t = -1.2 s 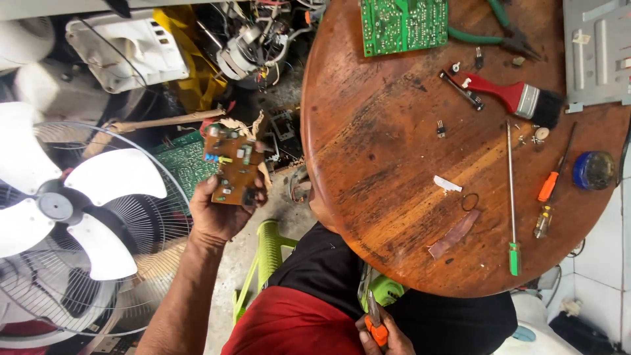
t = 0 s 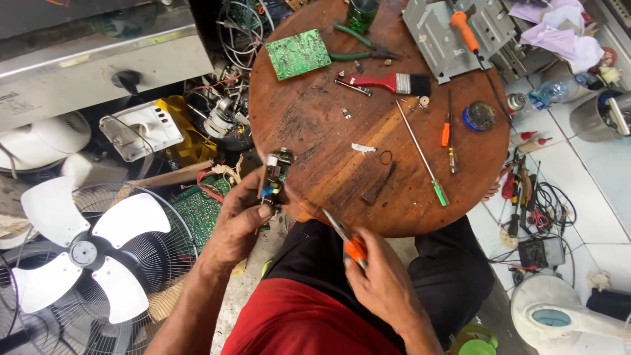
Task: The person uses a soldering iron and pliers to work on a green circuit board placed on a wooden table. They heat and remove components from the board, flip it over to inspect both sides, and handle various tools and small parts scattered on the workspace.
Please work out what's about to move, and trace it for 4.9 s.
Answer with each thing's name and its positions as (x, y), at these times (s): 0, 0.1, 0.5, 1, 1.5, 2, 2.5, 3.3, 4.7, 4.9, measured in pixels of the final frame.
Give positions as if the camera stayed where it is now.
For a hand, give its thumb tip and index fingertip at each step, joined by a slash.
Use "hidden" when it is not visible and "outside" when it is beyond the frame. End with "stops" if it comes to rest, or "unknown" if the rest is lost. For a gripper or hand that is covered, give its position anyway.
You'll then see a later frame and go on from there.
small green and brown circuit board: (273, 179) (271, 178) (250, 186) (305, 188) (342, 223) (341, 232) (333, 218) (332, 174) (325, 176) (326, 177)
orange-handled needle-nose pliers: (351, 245) (335, 216) (310, 128) stops
orange-handled soldering iron: (459, 22) (459, 22) (459, 22) (459, 22) (459, 22) (459, 22) (459, 22) outside (571, 103) (556, 101)
left hand: (268, 212)/(279, 179) (273, 212)/(266, 160) (258, 215)/(226, 160) (309, 213)/(276, 164) (343, 256)/(336, 196) (348, 247)/(349, 207) (328, 211)/(332, 188) (322, 156)/(324, 147) (317, 150)/(317, 144) (318, 150)/(317, 143)
right hand: (349, 260)/(355, 229) (334, 232)/(342, 203) (312, 144)/(313, 121) (336, 205)/(334, 176) (381, 216)/(362, 203) (372, 219)/(355, 207) (366, 211)/(356, 193) (500, 52)/(477, 30) (514, 156)/(518, 148) (505, 149)/(510, 142)

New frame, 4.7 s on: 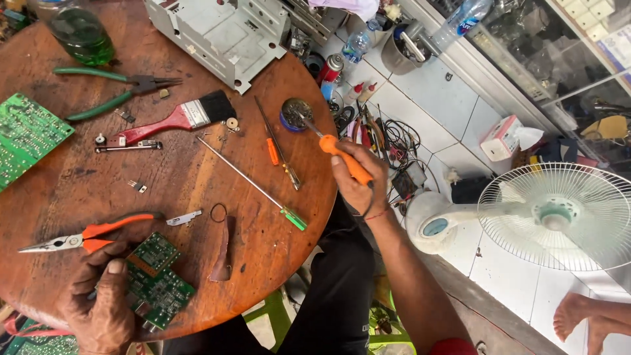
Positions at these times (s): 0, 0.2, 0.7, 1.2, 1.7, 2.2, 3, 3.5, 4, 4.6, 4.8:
small green and brown circuit board: (153, 281) (155, 280) (156, 281) (154, 279) (147, 311) outside outside outside stops
orange-handled soldering iron: (329, 145) (322, 138) (317, 137) (326, 147) (278, 325) outside outside outside outside outside outside
left hand: (118, 261)/(118, 249) (119, 261)/(119, 247) (120, 263)/(120, 248) (120, 261)/(127, 243) (88, 287)/(125, 260) (95, 353)/(142, 299) outside/(167, 313) outside/(186, 320) outside/(194, 320) stops
right hand: (336, 157)/(337, 146) (329, 150)/(330, 139) (322, 152)/(324, 139) (338, 178)/(334, 162) (299, 341)/(308, 324) outside outside outside outside outside outside

